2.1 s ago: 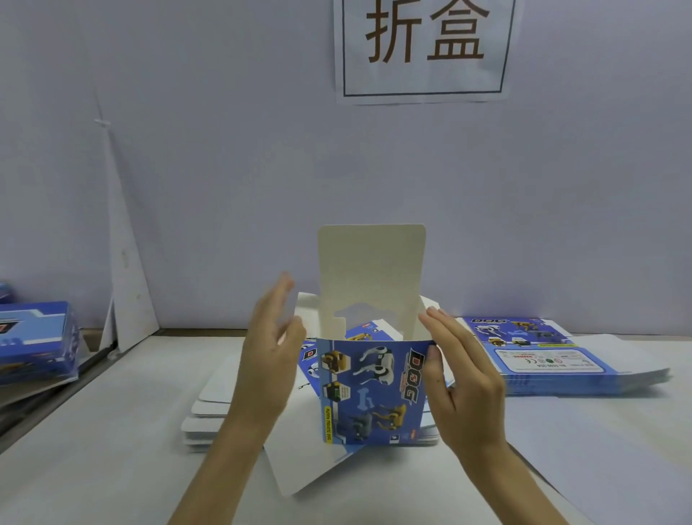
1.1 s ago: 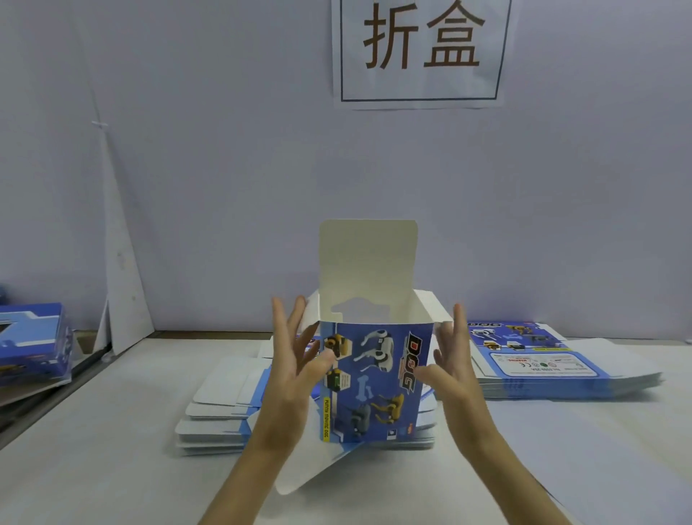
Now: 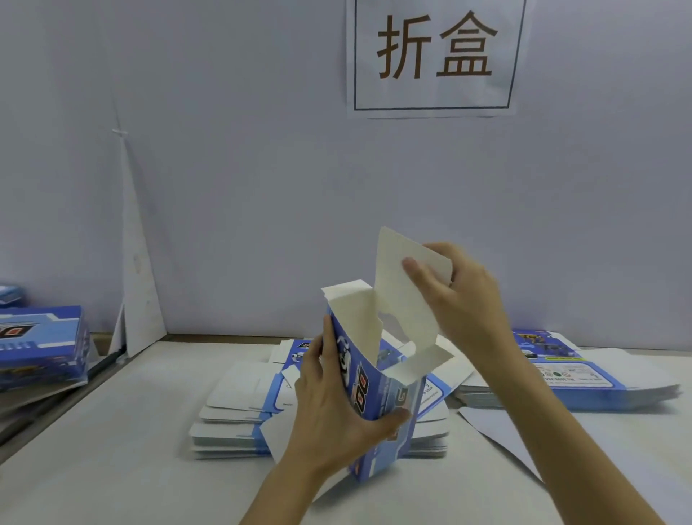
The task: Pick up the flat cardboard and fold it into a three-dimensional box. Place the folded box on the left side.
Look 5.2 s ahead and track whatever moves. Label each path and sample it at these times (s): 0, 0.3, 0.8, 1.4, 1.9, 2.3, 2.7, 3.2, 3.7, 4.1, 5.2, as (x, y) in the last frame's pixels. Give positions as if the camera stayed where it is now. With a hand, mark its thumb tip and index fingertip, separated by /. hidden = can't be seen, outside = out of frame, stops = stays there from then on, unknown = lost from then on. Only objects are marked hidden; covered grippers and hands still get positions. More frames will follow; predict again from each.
blue robot dog toy box: (378, 384) (382, 384) (379, 385) (380, 377) (373, 379) (358, 361) (386, 364) (397, 350) (392, 342) (392, 345) hidden
blue robot dog toy box: (297, 406) (297, 406) (297, 406) (297, 406) (297, 406) (297, 406) (297, 406) (297, 406) (297, 406) (297, 406) (364, 391)
left hand: (411, 411)/(322, 317) (415, 408)/(332, 324) (411, 408)/(336, 324) (427, 403)/(323, 339) (420, 394)/(315, 327) (384, 349)/(279, 305) (363, 347)/(344, 311) (377, 352)/(371, 344) (358, 341)/(372, 345) (370, 346)/(368, 333) (366, 473)/(356, 397)
right hand: (403, 258)/(409, 256) (420, 366)/(414, 371) (444, 280)/(443, 263) (401, 256)/(389, 253) (408, 244)/(416, 209) (377, 423)/(409, 324) (414, 392)/(422, 337) (420, 356)/(452, 287) (426, 369)/(450, 294) (400, 373)/(442, 295) (358, 469)/(347, 392)

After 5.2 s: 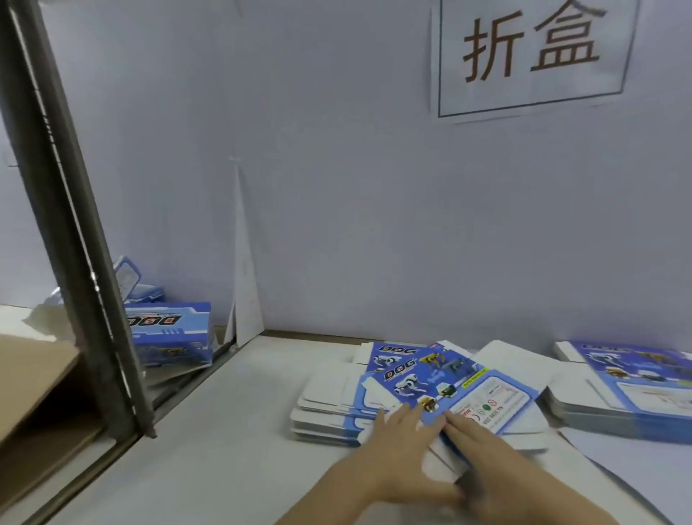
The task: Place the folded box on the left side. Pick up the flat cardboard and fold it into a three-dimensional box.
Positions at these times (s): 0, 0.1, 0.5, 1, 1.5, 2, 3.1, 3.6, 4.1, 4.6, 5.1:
blue robot dog toy box: (454, 395) (457, 395) (499, 326) (505, 356) (515, 358) (526, 351) (543, 318) (557, 319) (561, 334) (560, 332) (539, 354)
left hand: (456, 478)/(443, 402) (463, 487)/(446, 414) (471, 435)/(471, 367) (421, 318)/(423, 314) (455, 322)/(441, 297) (447, 331)/(419, 312) (494, 359)/(419, 263) (489, 395)/(466, 297) (490, 403)/(481, 305) (515, 403)/(497, 302) (541, 406)/(514, 312)
right hand: (447, 473)/(434, 396) (456, 458)/(436, 402) (507, 348)/(514, 322) (539, 346)/(542, 313) (500, 367)/(487, 317) (563, 337)/(540, 337) (557, 328)/(545, 313) (645, 302)/(567, 289) (647, 301)/(574, 290) (650, 297)/(600, 285) (600, 327)/(587, 302)

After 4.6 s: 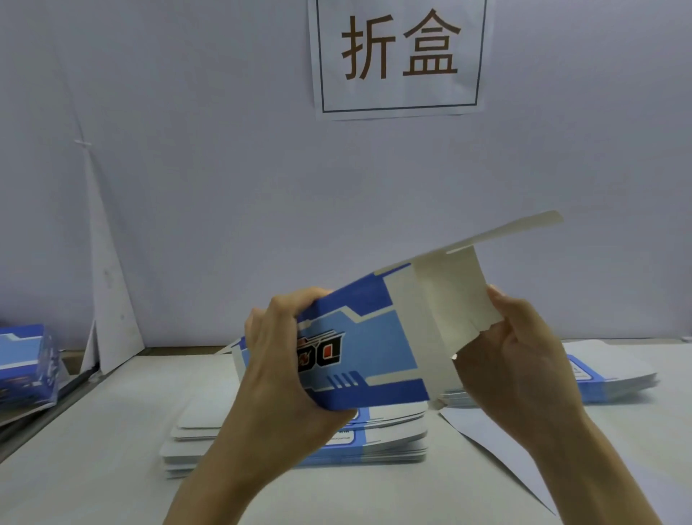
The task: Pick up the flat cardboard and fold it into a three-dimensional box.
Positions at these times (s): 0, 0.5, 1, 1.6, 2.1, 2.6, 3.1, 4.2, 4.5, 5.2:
blue robot dog toy box: (368, 341) (372, 359) (367, 353) (383, 357) (346, 367) (372, 340) (369, 297) (341, 341) (343, 349) (326, 351)
left hand: (374, 406)/(342, 304) (398, 404)/(368, 312) (374, 412)/(350, 309) (363, 344)/(347, 289) (273, 353)/(280, 380) (324, 307)/(290, 262) (381, 353)/(339, 288) (374, 427)/(326, 270) (391, 429)/(342, 279) (368, 422)/(335, 286)
right hand: (482, 288)/(443, 279) (455, 316)/(446, 294) (439, 324)/(416, 317) (456, 349)/(451, 370) (408, 347)/(422, 377) (420, 354)/(415, 327) (428, 325)/(433, 357) (443, 317)/(425, 314) (425, 337)/(411, 334) (445, 302)/(443, 265)

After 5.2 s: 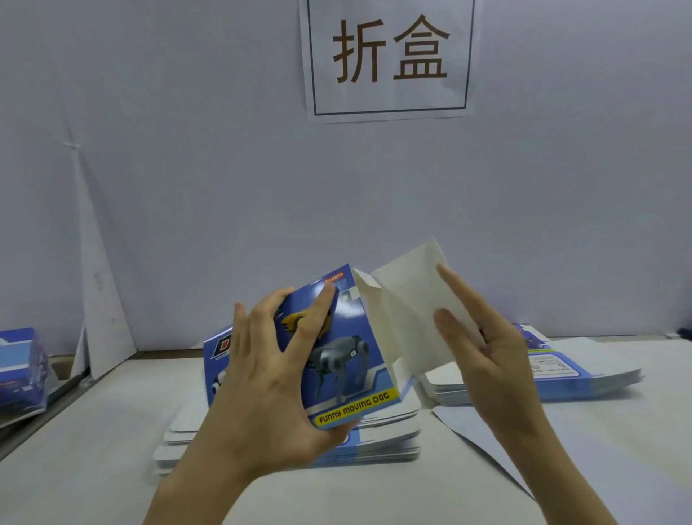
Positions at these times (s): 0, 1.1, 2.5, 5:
blue robot dog toy box: (319, 352) (321, 357) (301, 356) hidden
right hand: (436, 302)/(434, 266) (468, 290)/(438, 310) (341, 359)/(362, 272) unknown

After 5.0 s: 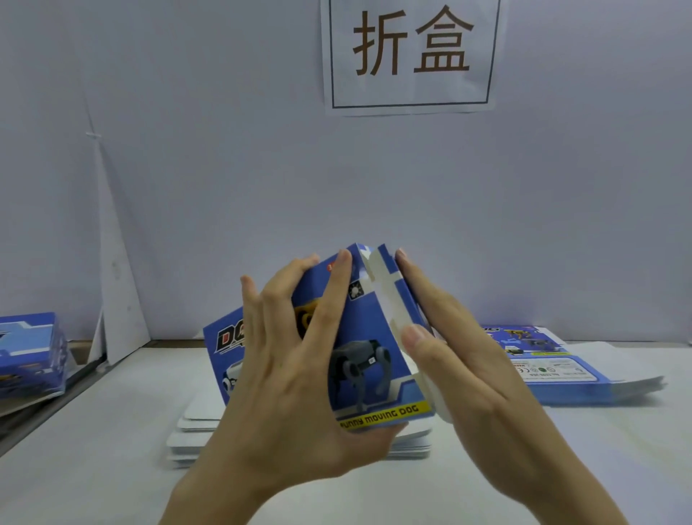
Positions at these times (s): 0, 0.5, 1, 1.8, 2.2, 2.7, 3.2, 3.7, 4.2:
blue robot dog toy box: hidden hidden hidden (362, 340) (388, 371) (389, 361) (354, 336) (385, 344) (380, 344)

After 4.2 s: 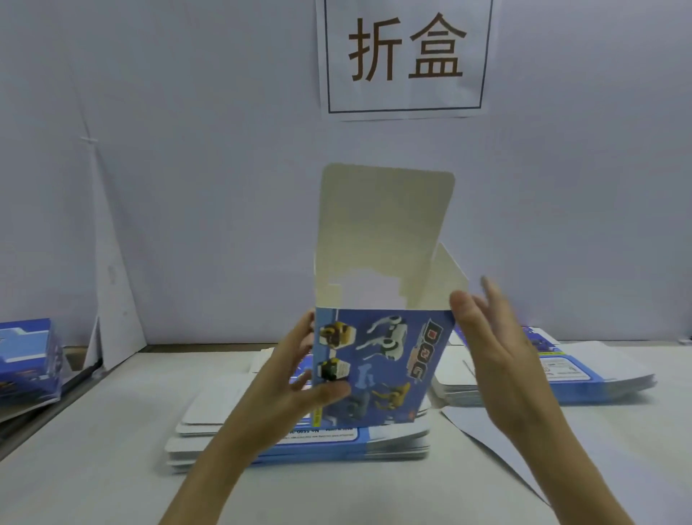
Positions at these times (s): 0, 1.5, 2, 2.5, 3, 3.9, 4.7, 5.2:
blue robot dog toy box: (378, 346) (362, 398) (349, 395) (374, 389) (363, 375) (363, 392) (352, 379) (325, 377)
left hand: (355, 387)/(335, 315) (288, 325)/(300, 332) (266, 325)/(268, 322) (316, 324)/(294, 300) (418, 436)/(315, 319) (419, 443)/(332, 328) (406, 420)/(311, 322) (373, 390)/(277, 308)
right hand: (461, 299)/(456, 273) (416, 339)/(414, 339) (403, 339)/(404, 322) (425, 345)/(442, 311) (408, 366)/(409, 346) (412, 365)/(406, 368) (402, 276)/(396, 263) (414, 259)/(418, 233)

